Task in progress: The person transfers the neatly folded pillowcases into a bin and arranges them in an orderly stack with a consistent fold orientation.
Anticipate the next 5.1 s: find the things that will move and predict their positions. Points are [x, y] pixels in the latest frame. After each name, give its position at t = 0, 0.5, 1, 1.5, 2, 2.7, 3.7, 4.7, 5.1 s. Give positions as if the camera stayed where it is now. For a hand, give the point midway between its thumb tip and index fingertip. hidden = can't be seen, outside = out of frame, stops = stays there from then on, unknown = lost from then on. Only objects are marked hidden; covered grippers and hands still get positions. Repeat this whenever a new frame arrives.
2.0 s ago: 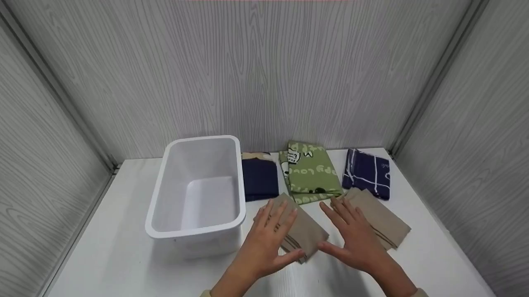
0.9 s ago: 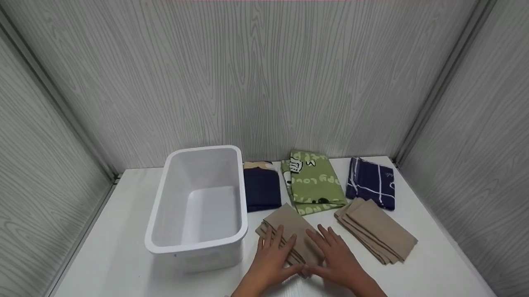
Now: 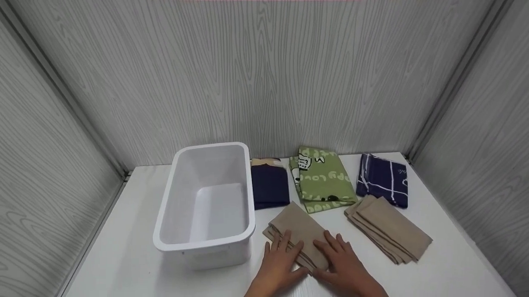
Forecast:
folded beige pillowcase: [299, 234] [299, 237] [299, 239] [302, 245] [301, 248] [302, 249] stops
left hand: [301, 252] [300, 254] [300, 253] [297, 242] [286, 229] [274, 232] [276, 228] stops
right hand: [310, 251] [311, 253] [309, 258] [311, 253] [312, 250] [320, 235] stops

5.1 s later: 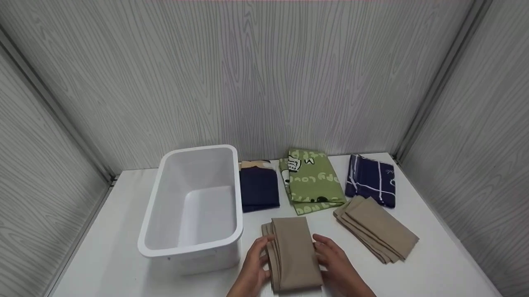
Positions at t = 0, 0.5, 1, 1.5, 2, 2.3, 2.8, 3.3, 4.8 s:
folded beige pillowcase: [292, 254] [293, 254] [292, 255] [292, 256] [291, 255] [292, 255] [292, 257] [293, 257] [284, 226]
left hand: [267, 231] [264, 230] [266, 230] [268, 231] [271, 229] [274, 233] [276, 242] [276, 242] [268, 212]
right hand: [311, 235] [311, 232] [309, 231] [305, 231] [304, 230] [304, 234] [303, 242] [306, 241] [300, 209]

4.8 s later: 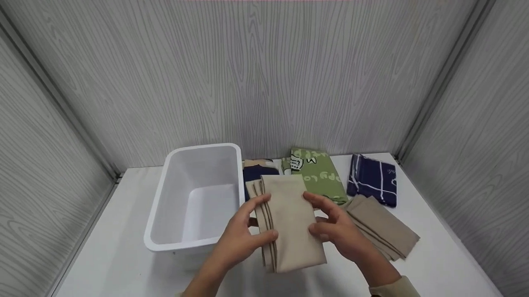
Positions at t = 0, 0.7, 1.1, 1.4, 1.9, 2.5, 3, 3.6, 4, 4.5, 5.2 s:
folded beige pillowcase: [287, 223] [268, 210] [257, 204] [246, 201] [233, 201] [224, 201] [221, 198] [217, 198] [214, 196] [211, 195] [206, 194]
left hand: [271, 209] [249, 195] [236, 191] [224, 190] [214, 190] [205, 190] [203, 186] [200, 185] [198, 184] [196, 183] [192, 181]
right hand: [302, 206] [284, 194] [273, 188] [261, 186] [250, 185] [240, 186] [237, 183] [232, 183] [228, 182] [224, 183] [220, 183]

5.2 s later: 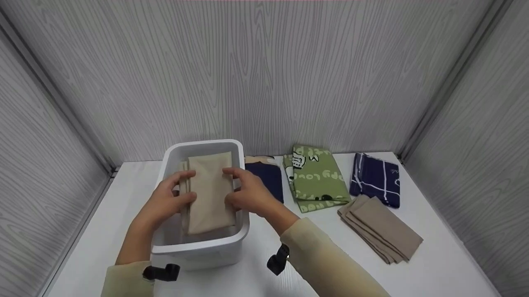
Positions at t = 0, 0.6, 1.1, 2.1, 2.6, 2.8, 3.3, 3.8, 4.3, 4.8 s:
folded beige pillowcase: [207, 193] [207, 192] [206, 191] [210, 215] stops
left hand: [193, 179] [192, 178] [191, 175] [190, 176] [199, 178] [214, 184] [272, 212] [315, 242] [348, 250] [364, 247]
right hand: [221, 181] [221, 180] [220, 179] [220, 178] [231, 174] [246, 175] [298, 195] [340, 213] [364, 226] [381, 235]

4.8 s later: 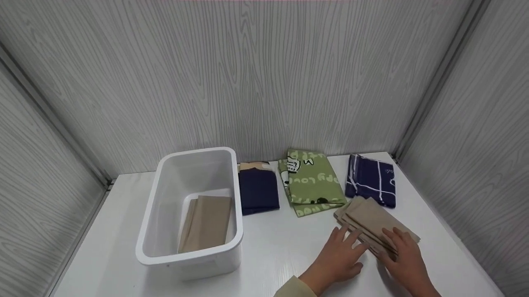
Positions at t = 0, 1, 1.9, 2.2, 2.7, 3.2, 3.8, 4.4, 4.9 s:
folded beige pillowcase: [376, 229] [375, 229] [362, 236] [359, 236] [353, 242] [346, 247] [329, 250] [318, 251] [311, 251]
left hand: [361, 249] [375, 261] [369, 262] [369, 267] [357, 266] [349, 260] [330, 264] [319, 266] [312, 266]
right hand: [377, 236] [374, 248] [373, 243] [370, 249] [360, 258] [354, 256] [335, 259] [324, 259] unknown

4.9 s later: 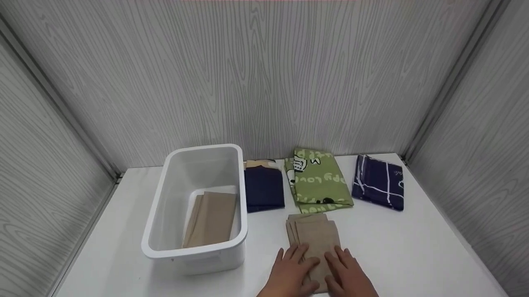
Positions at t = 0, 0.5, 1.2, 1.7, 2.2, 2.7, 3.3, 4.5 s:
folded beige pillowcase: [315, 252] [309, 253] [312, 253] [310, 253] [310, 254] [312, 249] [303, 259] [315, 259]
left hand: [316, 266] [311, 266] [282, 231] [280, 234] [283, 234] [279, 233] [294, 237] [295, 230]

